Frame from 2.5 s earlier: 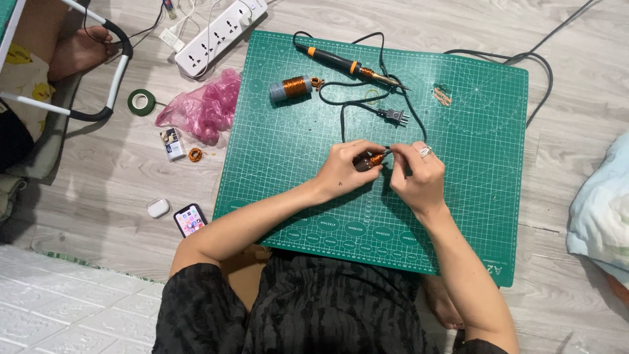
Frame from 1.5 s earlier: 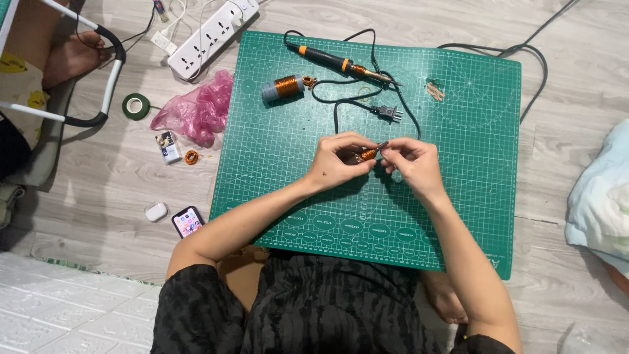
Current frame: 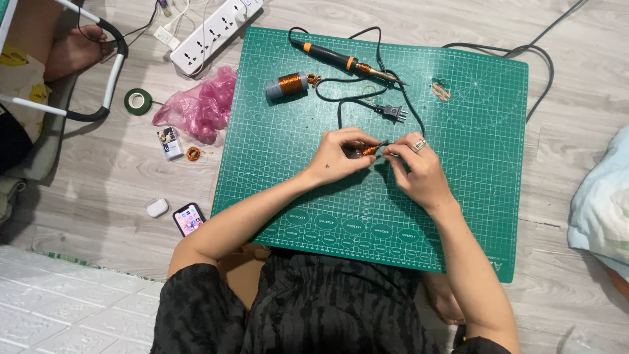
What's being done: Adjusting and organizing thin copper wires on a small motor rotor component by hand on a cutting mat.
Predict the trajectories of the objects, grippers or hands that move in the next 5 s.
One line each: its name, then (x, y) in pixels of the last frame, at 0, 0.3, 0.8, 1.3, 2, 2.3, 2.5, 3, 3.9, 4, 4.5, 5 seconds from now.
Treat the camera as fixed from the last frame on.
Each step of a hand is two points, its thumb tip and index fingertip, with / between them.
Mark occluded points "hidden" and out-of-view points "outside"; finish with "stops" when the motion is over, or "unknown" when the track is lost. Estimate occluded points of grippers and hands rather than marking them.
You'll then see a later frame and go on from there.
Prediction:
motor rotor with copper windings: (362, 152) (362, 151) (363, 159) (365, 163) (366, 166) (366, 167) (366, 168) (369, 165) (371, 162) (371, 166) (369, 173) (370, 176)
left hand: (373, 157)/(379, 143) (372, 157)/(378, 142) (374, 167)/(378, 147) (377, 172)/(381, 154) (379, 174)/(383, 155) (377, 174)/(382, 158) (378, 176)/(383, 160) (382, 174)/(385, 156) (383, 173)/(386, 155) (384, 174)/(387, 157) (382, 176)/(387, 169) (379, 174)/(385, 170)
right hand: (387, 151)/(386, 152) (386, 150)/(386, 150) (387, 157)/(385, 152) (393, 153)/(385, 148) (383, 163)/(385, 150) (384, 162)/(388, 146) (388, 161)/(388, 151) (387, 159)/(392, 146) (391, 160)/(392, 148) (391, 163)/(394, 150) (392, 165)/(394, 152) (393, 168)/(390, 160)

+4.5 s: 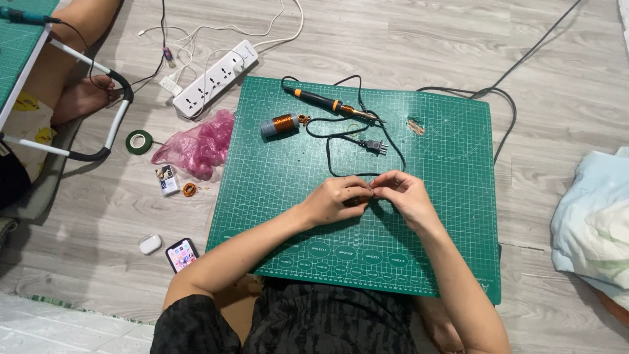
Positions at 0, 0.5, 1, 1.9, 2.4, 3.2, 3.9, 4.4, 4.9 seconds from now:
motor rotor with copper windings: (354, 200) (355, 202) (355, 202) (347, 186) (350, 187) stops
left hand: (365, 202)/(369, 195) (362, 200)/(367, 197) (363, 200)/(367, 197) (362, 191)/(362, 180) (362, 194)/(364, 176) stops
right hand: (374, 192)/(375, 180) (376, 195)/(372, 188) (376, 193)/(372, 186) (364, 190)/(363, 175) (367, 188)/(367, 176) (371, 192)/(370, 186) (374, 191)/(371, 188) (376, 190)/(371, 187) (371, 191)/(371, 181)

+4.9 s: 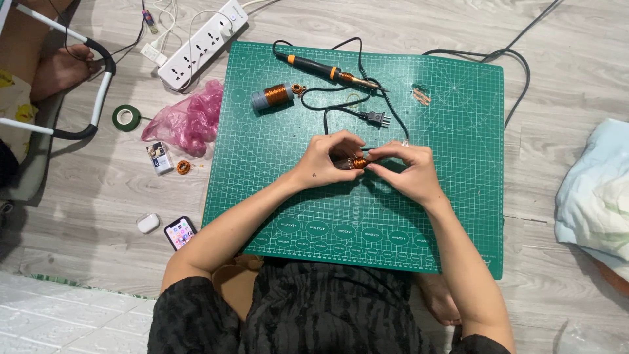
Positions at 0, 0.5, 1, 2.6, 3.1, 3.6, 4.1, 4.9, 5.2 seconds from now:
motor rotor with copper windings: (350, 163) (350, 169) (350, 169) (336, 165) (337, 168) (338, 166) (338, 166) (348, 165) (348, 165)
left hand: (364, 171)/(365, 145) (361, 169)/(365, 159) (360, 173)/(362, 156) (323, 174)/(349, 178) (306, 202)/(327, 207) unknown

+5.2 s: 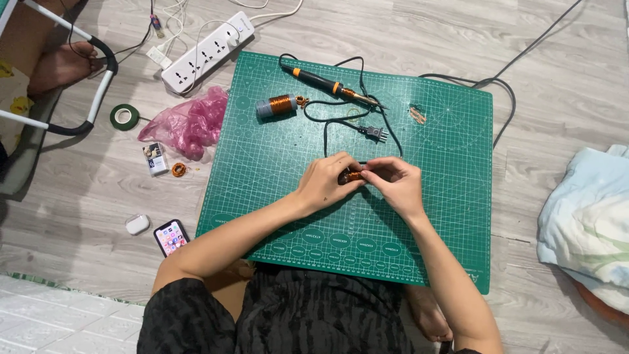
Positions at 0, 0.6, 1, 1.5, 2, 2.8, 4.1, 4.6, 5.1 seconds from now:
right hand: (361, 174)/(367, 162) (363, 172)/(370, 161) (364, 172)/(372, 161) (365, 172)/(372, 162) (365, 170)/(372, 162) (365, 176)/(371, 162) (364, 176)/(365, 160) (363, 177)/(366, 156) (362, 180)/(369, 147)

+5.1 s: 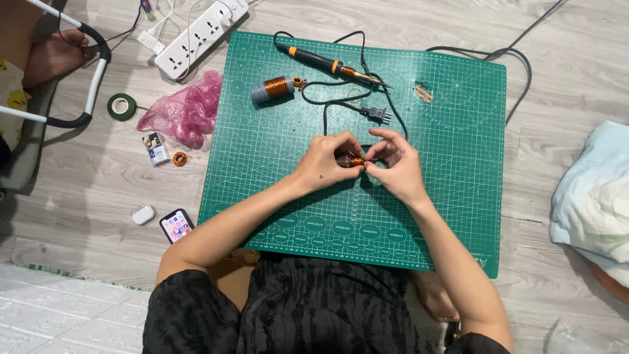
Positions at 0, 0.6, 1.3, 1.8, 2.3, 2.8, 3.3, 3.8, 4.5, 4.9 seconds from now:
left hand: (360, 167)/(359, 152) (359, 161)/(365, 149) (355, 150)/(361, 143) (356, 144)/(361, 145) (360, 162)/(365, 152) (361, 169)/(365, 159) (361, 169)/(365, 158) (361, 166)/(363, 152) (358, 158)/(361, 157) (357, 156)/(359, 158)
right hand: (364, 166)/(371, 130) (367, 157)/(379, 123) (363, 151)/(373, 139) (368, 148)/(366, 145) (370, 154)/(369, 155) (370, 159)/(372, 160) (370, 157)/(372, 158) (371, 154)/(369, 154) (368, 155)/(367, 154) (366, 157)/(365, 159)

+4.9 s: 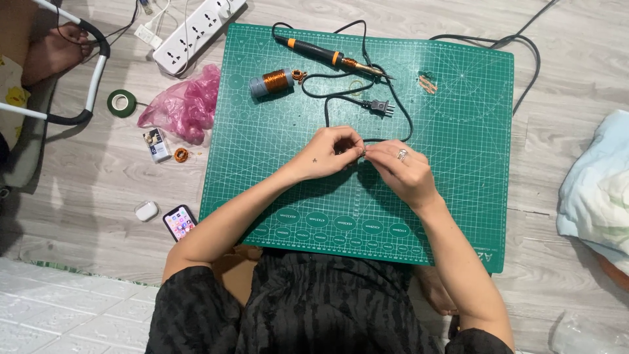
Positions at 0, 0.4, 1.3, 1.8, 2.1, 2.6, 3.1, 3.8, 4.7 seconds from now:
motor rotor with copper windings: (343, 148) (343, 148) (345, 162) (348, 169) (349, 167) (349, 164) stops
left hand: (359, 150)/(361, 152) (358, 150)/(359, 151) (354, 159)/(364, 159) (361, 177)/(367, 159) (361, 173)/(371, 155) (361, 168)/(370, 150) (362, 164)/(367, 149) (362, 162)/(366, 149) (366, 159)/(359, 158)
right hand: (368, 151)/(367, 153) (367, 149)/(366, 152) (364, 173)/(368, 172) (364, 171)/(369, 174) (363, 169)/(368, 171) (367, 160)/(370, 163) (367, 160)/(367, 161) (369, 158)/(369, 160) (373, 153)/(370, 156)

